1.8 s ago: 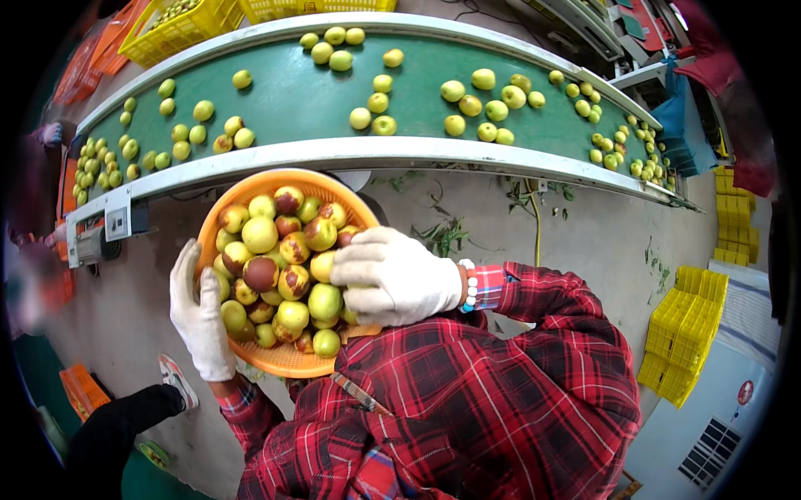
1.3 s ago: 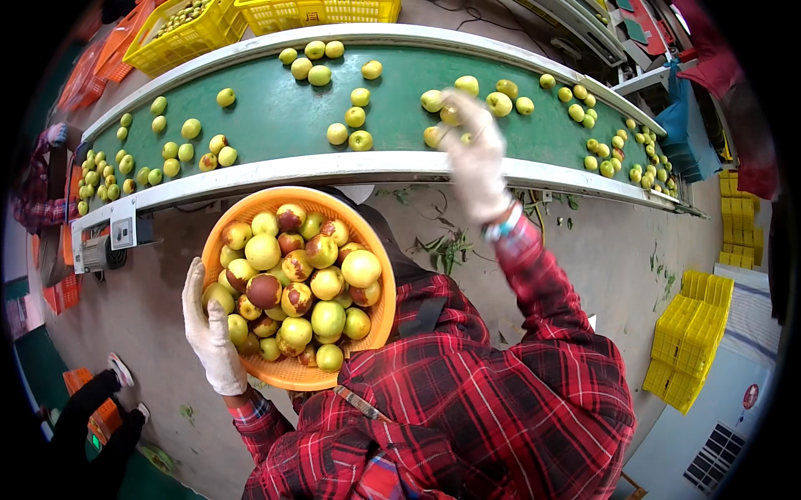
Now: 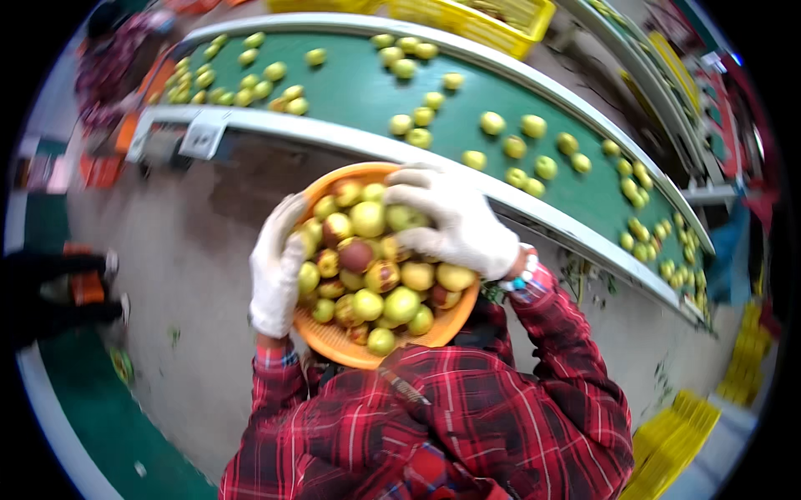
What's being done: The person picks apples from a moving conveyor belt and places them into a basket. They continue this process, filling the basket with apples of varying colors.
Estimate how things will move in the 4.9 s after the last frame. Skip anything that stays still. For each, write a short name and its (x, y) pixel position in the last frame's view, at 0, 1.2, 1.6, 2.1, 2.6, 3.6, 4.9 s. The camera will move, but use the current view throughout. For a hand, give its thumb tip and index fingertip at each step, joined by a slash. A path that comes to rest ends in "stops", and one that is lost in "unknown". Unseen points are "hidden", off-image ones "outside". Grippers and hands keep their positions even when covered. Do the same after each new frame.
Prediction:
orange plastic basket: (379, 265) (392, 266) (393, 266) (386, 262) (386, 264) (404, 272) (395, 272)
large green apple: (405, 215) (435, 213) (431, 212) (418, 212) (411, 207) (446, 225) (437, 226)
oval yellow-green apple: (533, 126) (533, 126) (495, 101) (430, 129) (313, 233) (340, 236) (334, 237)
left hand: (298, 235)/(298, 203) (313, 228)/(307, 206) (316, 226)/(311, 205) (298, 216)/(315, 196) (291, 234)/(310, 213) (362, 287)/(348, 252) (345, 282)/(336, 248)
right hand: (401, 240)/(390, 200) (599, 165)/(607, 155) (469, 110)/(461, 97) (491, 121)/(459, 115) (349, 292)/(328, 272) (594, 198)/(599, 194) (624, 249)/(623, 237)

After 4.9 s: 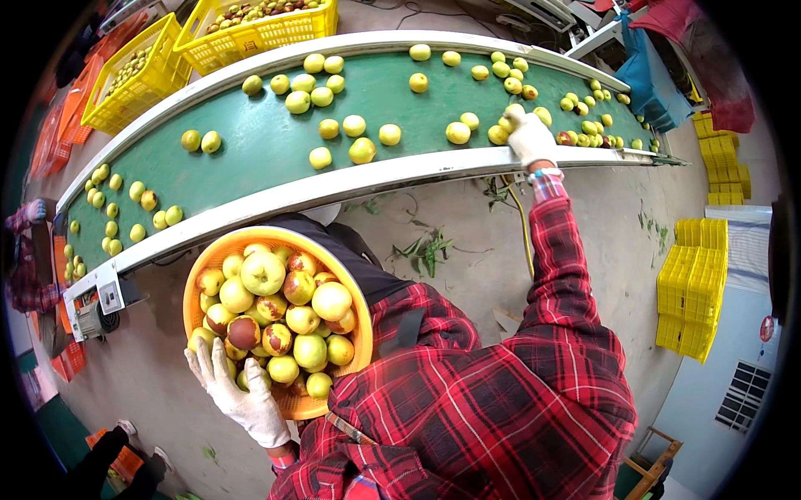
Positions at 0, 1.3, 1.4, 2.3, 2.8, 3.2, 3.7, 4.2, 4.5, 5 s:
orange plastic basket: (278, 322) (277, 323) (276, 323) (309, 317) (343, 302) (355, 298) (370, 291) (391, 283) (406, 278) (431, 271)
pale yellow apple: (332, 300) (331, 301) (332, 302) (375, 288) (398, 280) (406, 277) (419, 272) (439, 266) (450, 261) (472, 254)
large green apple: (263, 272) (263, 274) (263, 274) (302, 259) (330, 251) (339, 249) (355, 246) (378, 240) (392, 234) (418, 227)
oval yellow-green apple: (202, 341) (199, 342) (199, 342) (228, 344) (259, 328) (277, 324) (294, 319) (318, 309) (337, 305) (367, 294)
small green apple: (508, 124) (469, 113) (462, 118) (268, 373) (317, 347) (331, 343) (349, 337) (373, 328) (389, 323) (415, 312)
handful of red-yellow apples: hidden (529, 141) (529, 141) (529, 141) (512, 130) (500, 123) (539, 106) (543, 109) (530, 136) (582, 136)
left hand: (245, 362)/(216, 342) (247, 363)/(219, 343) (248, 363)/(219, 343) (281, 420)/(235, 367) (331, 364)/(292, 341) (343, 358)/(304, 336) (362, 348)/(322, 330) (384, 337)/(347, 320) (401, 332)/(362, 315) (427, 323)/(390, 305)
right hand: (514, 127)/(505, 116) (455, 115)/(457, 104) (447, 121)/(450, 110) (294, 388)/(283, 375) (516, 133)/(519, 123) (484, 125)/(489, 113) (536, 101)/(532, 89) (534, 112)/(525, 94) (520, 118)/(508, 113) (569, 126)/(566, 121)

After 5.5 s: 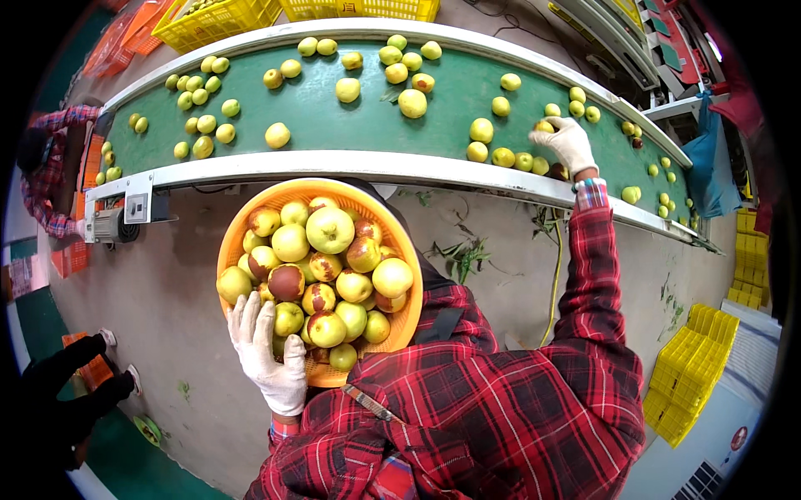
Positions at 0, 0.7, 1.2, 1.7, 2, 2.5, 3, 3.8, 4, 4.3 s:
orange plastic basket: (319, 282) (302, 301) (326, 305) (385, 319) (408, 298) (436, 299) (440, 300) (482, 309) (488, 308) (499, 308)
pale yellow apple: (392, 278) (386, 285) (419, 301) (454, 307) (473, 295) (492, 298) (487, 299) (519, 303) (523, 304) (531, 305)
large green apple: (329, 230) (319, 240) (362, 250) (403, 262) (429, 245) (453, 249) (450, 253) (490, 262) (495, 263) (505, 265)
oval yellow-green apple: (234, 284) (232, 290) (258, 298) (297, 331) (321, 302) (355, 305) (369, 306) (428, 317) (437, 318) (454, 319)
small green apple: (288, 317) (274, 339) hidden hidden hidden hidden hidden hidden hidden hidden
handful of red-yellow apples: (547, 130) (267, 329) (331, 376) (404, 393) (429, 359) (461, 356) hidden hidden hidden hidden
large pale green apple: hidden hidden hidden (643, 225) (643, 225) (643, 225) (641, 209) (640, 214) stops
handful of yellow and red apples: hidden hidden hidden (624, 196) (624, 196) (574, 158) (631, 208) (635, 223) (637, 231) (642, 231)
left hand: (297, 331)/(266, 305) (282, 328)/(259, 295) (336, 368)/(296, 317) (386, 418)/(343, 368) (406, 367)/(398, 351) (427, 366)/(418, 346) (423, 366)/(419, 344) (464, 370)/(469, 350) unknown
right hand: (530, 134)/(537, 128) (345, 291)/(312, 231) (353, 367)/(333, 362) (402, 410)/(393, 409) (539, 185)/(541, 173) (546, 149)/(548, 140) (629, 181)/(618, 180) (609, 186)/(597, 184) (621, 189)/(601, 187) (619, 193)/(604, 183)

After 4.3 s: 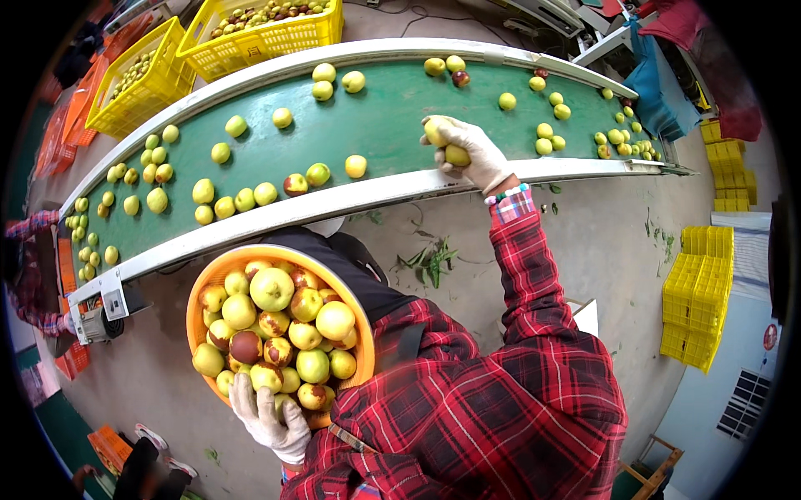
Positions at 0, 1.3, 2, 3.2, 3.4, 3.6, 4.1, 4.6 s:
orange plastic basket: (280, 336) (312, 330) (342, 322) (372, 310) (378, 307) (388, 303) (402, 293) (412, 288)
pale yellow apple: (335, 320) (354, 315) (387, 307) (421, 295) (427, 292) (442, 286) (460, 276) (476, 269)
large green apple: (272, 289) (294, 283) (327, 278) (362, 268) (370, 265) (384, 260) (405, 251) (423, 242)
oval yellow-green apple: (208, 360) (243, 353) (271, 347) (304, 337) (309, 334) (320, 332) (336, 323) (345, 317)
large pale green apple: (437, 131) (301, 181) stops
handful of yellow and red apples: (457, 155) (597, 147) (557, 128) (541, 118) (532, 103) (498, 87) (494, 95) (458, 119)
left hand: (287, 400)/(261, 384) (305, 387)/(291, 379) (343, 390)/(318, 371) (380, 374)/(360, 358) (386, 370)/(367, 354) (402, 363)/(384, 349) (423, 348)/(410, 341) (436, 341)/(425, 331)
right hand: (441, 122)/(427, 123) (584, 139)/(589, 145) (548, 110)/(544, 106) (521, 120)/(525, 107) (510, 90)/(509, 87) (478, 71)/(484, 77) (472, 86)/(485, 86) (456, 76)/(421, 97)

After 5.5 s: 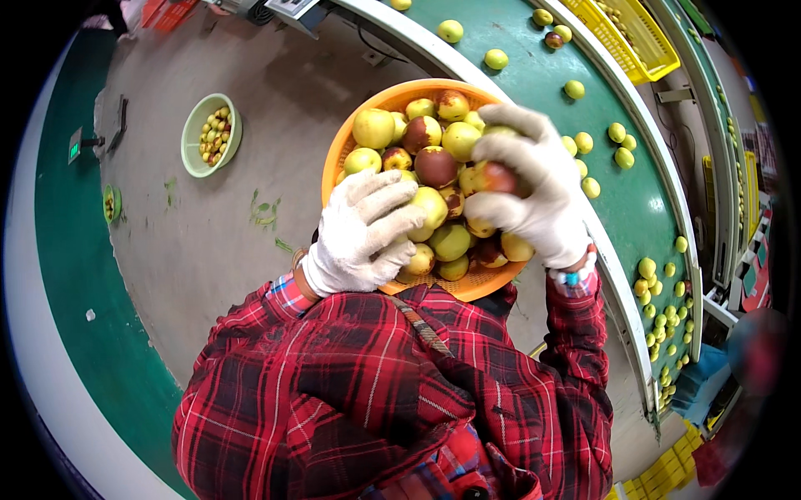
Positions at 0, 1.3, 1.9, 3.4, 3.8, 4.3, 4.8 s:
orange plastic basket: (428, 190) (436, 166) (352, 112) (293, 114) stops
pale green plastic basket: (212, 135) (212, 135) (212, 135) (212, 135) (212, 135) (227, 131) (234, 151)
pale yellow apple: (518, 245) (509, 227) (453, 120) (306, 82) (305, 79) (305, 79) hidden
large green apple: hidden (496, 156) (402, 64) hidden hidden hidden hidden
oval yellow-green apple: (373, 127) (367, 124) (280, 107) (280, 146) (279, 140) (279, 140) hidden
handful of yellow and red apples: (498, 165) (461, 179) (381, 101) hidden hidden hidden hidden
left hand: (411, 243)/(421, 211) (358, 207)/(378, 176) (296, 184)/(311, 146) (309, 151)/(306, 148) (302, 149)/(304, 149) (233, 156)/(240, 157) (229, 174)/(234, 172)
right hand: (469, 205)/(481, 155) (534, 188)/(520, 154) (464, 67)/(440, 56) (446, 104)/(454, 107) (422, 114)/(424, 114) (420, 116)/(423, 122) (405, 128)/(403, 126)

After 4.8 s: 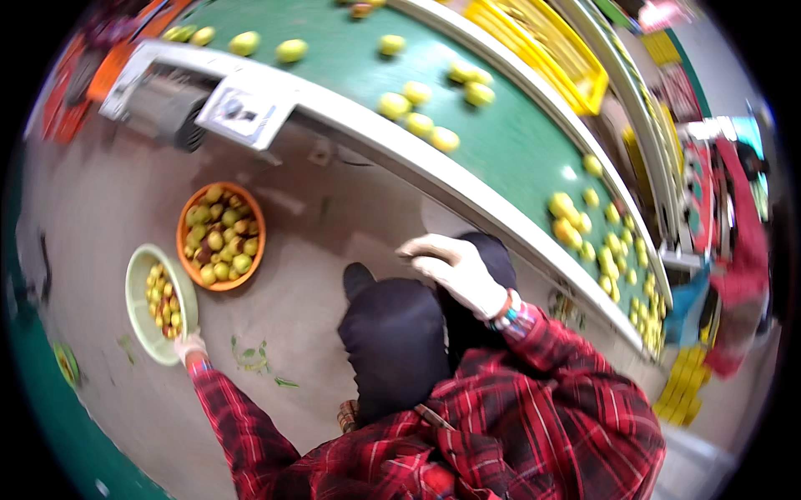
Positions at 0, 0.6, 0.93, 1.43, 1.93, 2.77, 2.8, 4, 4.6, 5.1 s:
pale green plastic basket: (161, 304) (208, 314) (460, 297) (503, 297) (526, 309) (545, 335) (544, 334) (579, 346) (562, 352) (561, 358)
olive-yellow apple: hidden (575, 206) (553, 170) (610, 238) (542, 287) (548, 314) (548, 313) (572, 327) (563, 330) (566, 331)
dark red apple: hidden (624, 202) (624, 202) (624, 202) (624, 202) (632, 221) (632, 236) (583, 312) (576, 318) (575, 319)
yellow apple: hidden hidden hidden hidden hidden hidden hidden (621, 242) (584, 307) (588, 313)
left hand: (171, 327)/(173, 320) (205, 405)/(199, 389) (373, 395)/(368, 363) (501, 302)/(482, 272) (589, 245)/(587, 225) (587, 260)/(587, 252) (587, 259)/(586, 250) (608, 275)/(610, 266) (605, 289)/(609, 277) (609, 293)/(610, 277)
right hand: (416, 265)/(404, 254) (575, 250)/(573, 241) (549, 178)/(549, 163) (625, 237)/(616, 231) (609, 274)/(615, 265) (623, 228)/(633, 218) (624, 244)/(636, 233) (621, 252)/(623, 229) (628, 269)/(626, 259) (625, 223)/(626, 218)

